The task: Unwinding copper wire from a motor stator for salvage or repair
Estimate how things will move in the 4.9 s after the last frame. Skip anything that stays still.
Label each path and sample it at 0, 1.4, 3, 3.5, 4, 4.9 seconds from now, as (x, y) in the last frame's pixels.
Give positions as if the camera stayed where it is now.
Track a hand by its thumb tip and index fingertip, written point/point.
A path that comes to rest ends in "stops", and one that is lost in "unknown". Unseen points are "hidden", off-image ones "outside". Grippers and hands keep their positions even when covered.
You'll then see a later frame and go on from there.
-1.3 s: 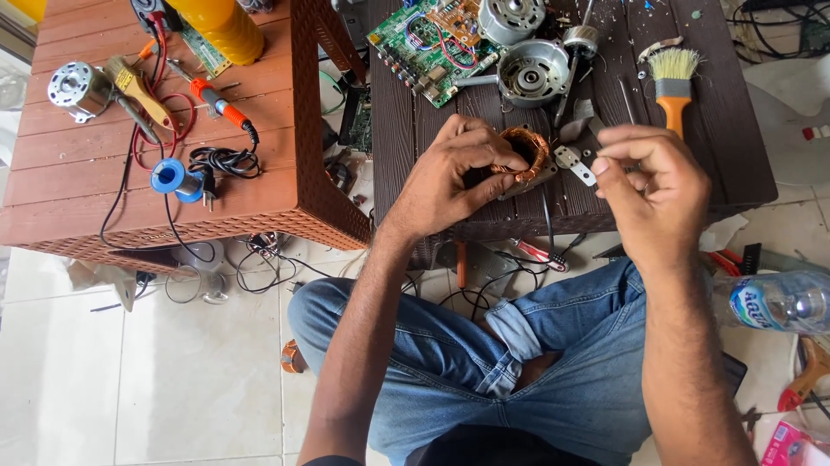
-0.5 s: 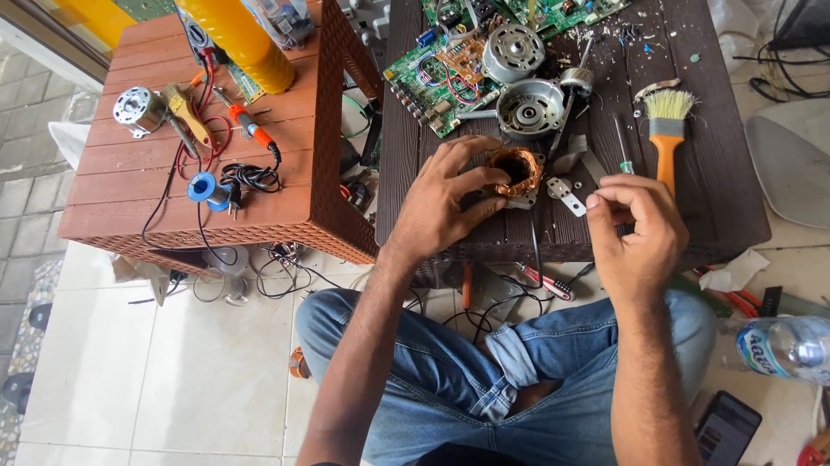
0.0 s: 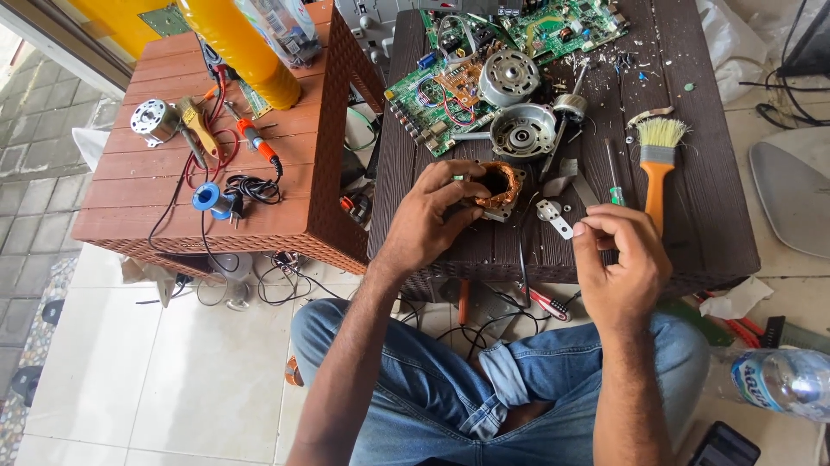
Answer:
copper wire coil bundle: (293, 373) (293, 373) (293, 373) (304, 344) (268, 362) (421, 342)
bent copper winding piece: hidden (263, 357) (250, 327) (260, 340) stops
motor stator with copper windings: (495, 189) (463, 183) stops
left hand: (481, 213)/(490, 195) (320, 303)/(331, 286) (277, 328)/(271, 319) (304, 358)/(289, 345) (268, 363)/(272, 339) (420, 363)/(427, 349)

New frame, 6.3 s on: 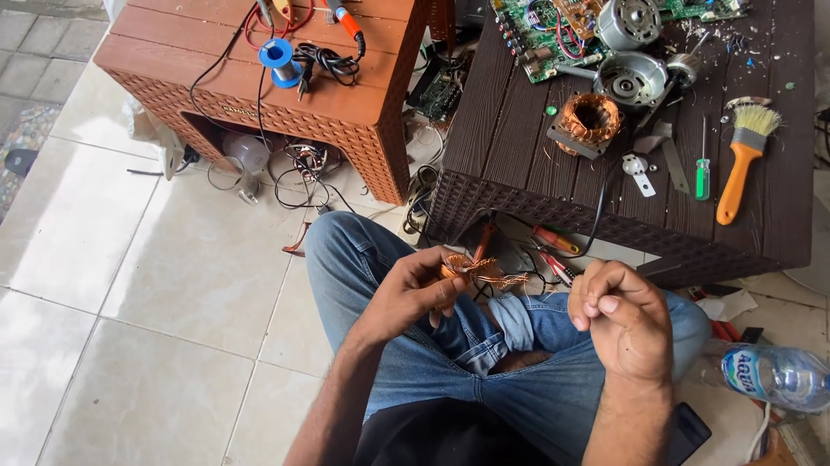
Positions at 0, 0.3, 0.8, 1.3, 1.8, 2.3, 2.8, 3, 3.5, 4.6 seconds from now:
copper wire coil bundle: (467, 271) (455, 262) (460, 255) (483, 251) (501, 255) (505, 270) (507, 268) (504, 268) (489, 265) (457, 261)
left hand: (463, 283)/(469, 274) (453, 262)/(467, 245) (455, 259)/(468, 241) (485, 257)/(488, 243) (513, 268)/(510, 252) (524, 278)/(518, 269) (520, 273)/(517, 280) (519, 273)/(517, 279) (506, 269)/(499, 279) (466, 247)/(462, 251)
right hand: (602, 300)/(597, 303) (587, 304)/(582, 306) (585, 295)/(577, 295) (546, 287)/(546, 269) (547, 258)/(554, 252) (542, 272)/(540, 281) (570, 263)/(569, 262) (587, 264)/(584, 255) (594, 263)/(589, 261) (599, 272)/(596, 263)

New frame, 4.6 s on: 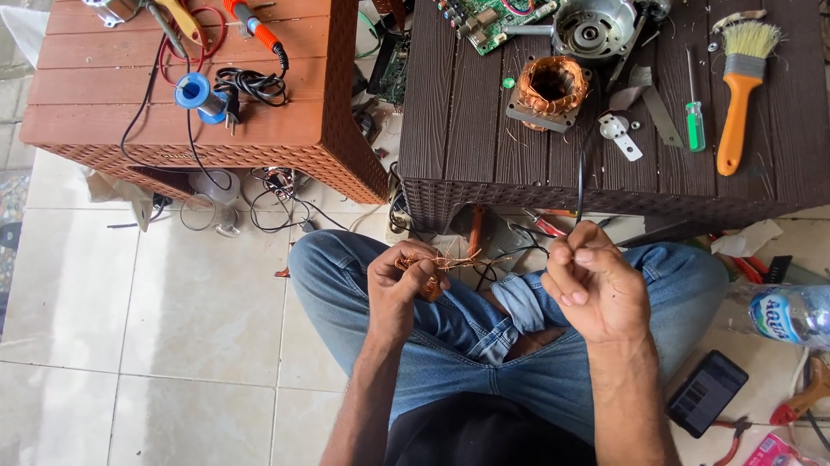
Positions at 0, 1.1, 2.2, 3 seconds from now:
copper wire coil bundle: (428, 274) (450, 276) (467, 270) (502, 297)
left hand: (432, 260)/(431, 264) (425, 252)/(440, 253) (435, 276)/(444, 226) (503, 320)/(487, 300)
right hand: (581, 256)/(576, 248) (542, 259)/(544, 277) (479, 288)/(478, 260) (542, 287)/(517, 288)

